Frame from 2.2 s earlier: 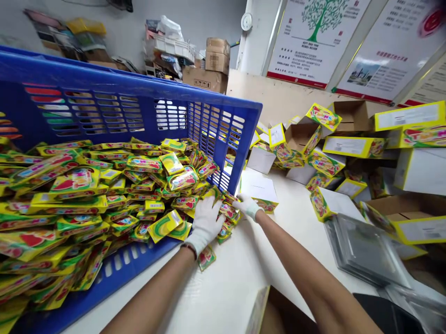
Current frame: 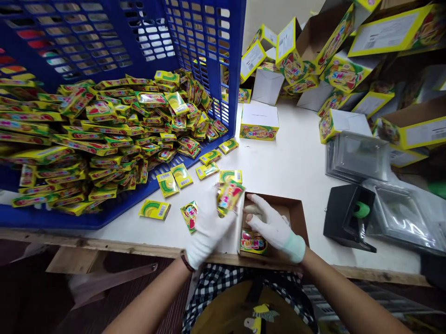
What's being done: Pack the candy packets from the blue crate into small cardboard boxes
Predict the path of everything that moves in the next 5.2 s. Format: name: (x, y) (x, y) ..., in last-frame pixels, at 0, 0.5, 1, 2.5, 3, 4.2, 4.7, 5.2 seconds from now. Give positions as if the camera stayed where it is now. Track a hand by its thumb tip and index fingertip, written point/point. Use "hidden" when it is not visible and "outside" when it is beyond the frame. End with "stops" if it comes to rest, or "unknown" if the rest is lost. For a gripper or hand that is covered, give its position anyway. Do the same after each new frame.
yellow-green candy packet: (229, 198) (215, 212) (252, 208) hidden (250, 224) stops
yellow-green candy packet: (191, 216) (191, 216) (191, 216) (258, 223) (282, 241) (277, 249) stops
yellow-green candy packet: (220, 196) (220, 196) (220, 196) (220, 196) (220, 196) (263, 216) (280, 216) (274, 227)
left hand: (233, 208)/(220, 187) (218, 219)/(208, 195) (254, 225)/(247, 192) (258, 238)/(251, 199) (253, 214)/(257, 208) (259, 210)/(267, 217) (193, 206)/(185, 195) unknown
right hand: (248, 216)/(246, 202) (256, 220)/(251, 216) (258, 208)/(252, 201) (255, 211)/(249, 197) (290, 235)/(284, 233) unknown

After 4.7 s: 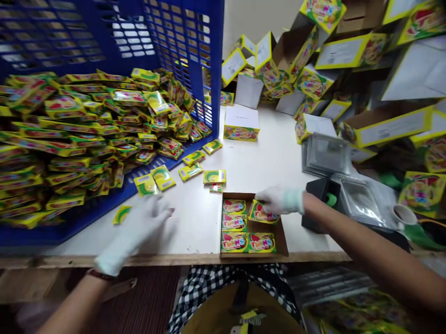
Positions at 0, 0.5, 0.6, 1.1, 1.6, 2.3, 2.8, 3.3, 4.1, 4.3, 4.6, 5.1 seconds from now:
open cardboard display box: (252, 225) (252, 225) (252, 225) (252, 225) (257, 224) (261, 225) (260, 221) (255, 234) (217, 238) stops
yellow-green candy packet: (263, 212) (259, 223) (257, 223) (265, 223) hidden hidden hidden hidden hidden hidden hidden hidden
yellow-green candy packet: (123, 215) (141, 215) (143, 214) (252, 201) (263, 206) hidden hidden hidden hidden hidden hidden hidden
stack of candy packets: (215, 177) (215, 177) (215, 177) (215, 177) (215, 177) (215, 177) (215, 177) (215, 177) (208, 180) (194, 195) (187, 214) (180, 211)
yellow-green candy packet: (146, 186) (146, 186) (146, 186) (146, 186) (146, 186) (146, 186) (146, 186) (146, 186) (146, 186) (144, 189) (148, 186) (157, 189)
right hand: (263, 211)/(259, 209) (261, 225)/(257, 215) (261, 225)/(257, 216) (255, 200)/(248, 192) (264, 202)/(259, 202) (267, 193)/(262, 191) (267, 190)/(262, 192) (266, 196)/(262, 199) (202, 185)/(203, 180) (195, 203)/(189, 199) (193, 213)/(188, 214) (186, 212)/(180, 209)

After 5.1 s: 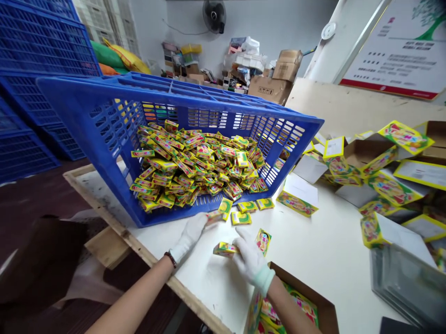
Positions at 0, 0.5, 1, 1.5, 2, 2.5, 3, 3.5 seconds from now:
stack of candy packets: (226, 250) (222, 250) (242, 237) (233, 253) (220, 245) (220, 247) (228, 247) (229, 244)
yellow-green candy packet: (225, 209) (227, 208) (241, 219) hidden hidden hidden hidden hidden
left hand: (207, 218)/(211, 221) (231, 217)/(226, 204) (236, 222)/(239, 226) unknown
right hand: (236, 256)/(232, 250) (232, 261)/(228, 249) (241, 237)/(243, 237) (232, 253)/(236, 245) (220, 261)/(226, 235) (222, 266)/(227, 237) (232, 246)/(228, 239) (235, 240)/(228, 238)

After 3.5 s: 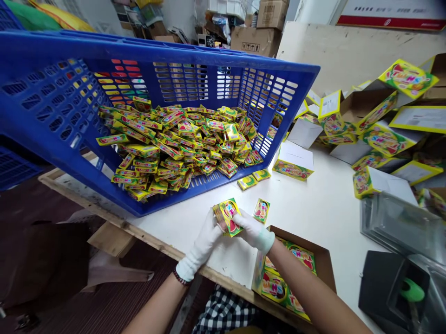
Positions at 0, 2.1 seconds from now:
right hand: (232, 213)/(226, 212) (230, 229)/(236, 202)

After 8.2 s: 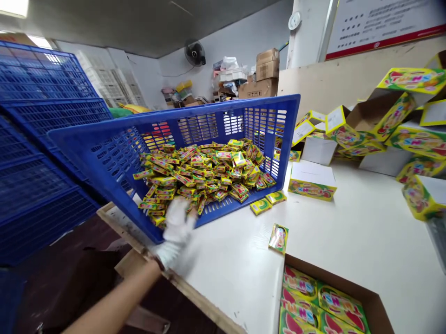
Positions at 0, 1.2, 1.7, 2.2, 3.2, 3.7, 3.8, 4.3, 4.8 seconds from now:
stack of candy packets: hidden hidden hidden hidden (284, 285) (292, 237) (305, 231) (319, 235) (321, 246)
heap of candy packets: (185, 197) (198, 207) (216, 230) (220, 231) (218, 219) stops
yellow-green candy packet: hidden hidden hidden (260, 235) (260, 235) (262, 230) (265, 227) hidden hidden
yellow-green candy packet: (279, 238) (279, 238) (279, 238) (279, 238) (279, 238) (279, 238) (279, 238) (289, 239) (312, 222)
left hand: (193, 217)/(189, 206) (197, 194)/(191, 189) (211, 226)/(211, 222) (230, 237)/(225, 226) (249, 278)/(255, 262) (258, 235)/(259, 225) (260, 227)/(261, 220) (290, 243)/(288, 232) (305, 224)/(302, 219)

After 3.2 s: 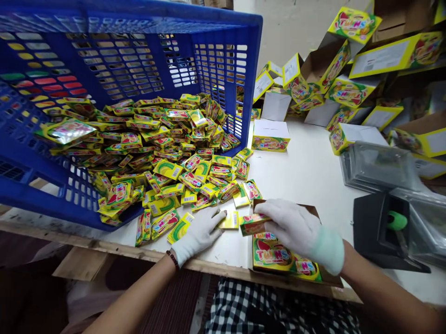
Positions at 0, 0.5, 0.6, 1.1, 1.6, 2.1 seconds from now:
stack of candy packets: (254, 224) (258, 184) (268, 175) (276, 180) (277, 188) (278, 183)
yellow-green candy packet: (252, 191) (252, 191) (252, 191) (253, 189) (270, 172) hidden
left hand: (222, 230)/(226, 216) (226, 193)/(226, 184) (227, 185)/(228, 179) (254, 193)/(252, 184) (265, 174)/(262, 171) (272, 175)/(273, 167)
right hand: (264, 223)/(255, 218) (260, 191)/(255, 175) (266, 177)/(260, 168) (280, 187)/(275, 171) (283, 199)/(275, 180) (278, 197)/(275, 171)

